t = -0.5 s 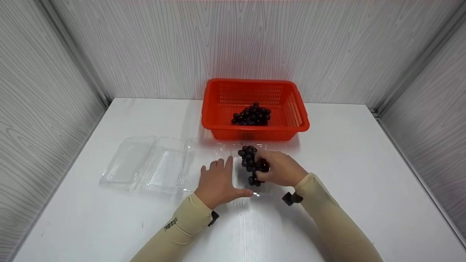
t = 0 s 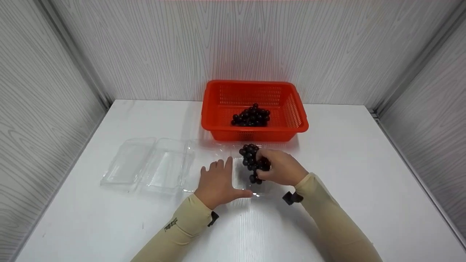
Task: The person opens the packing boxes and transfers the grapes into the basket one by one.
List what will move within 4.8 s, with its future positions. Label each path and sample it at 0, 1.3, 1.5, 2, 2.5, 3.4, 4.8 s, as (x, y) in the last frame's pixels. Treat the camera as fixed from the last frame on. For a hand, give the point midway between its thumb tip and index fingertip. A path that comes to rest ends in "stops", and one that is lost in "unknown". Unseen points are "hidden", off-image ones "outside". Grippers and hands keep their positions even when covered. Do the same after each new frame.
bunch of dark grapes: (253, 162) (258, 155) (259, 153) (262, 147) (263, 144) (271, 130) (284, 99)
right hand: (255, 165) (258, 157) (259, 156) (261, 150) (262, 147) (268, 135) (278, 104)

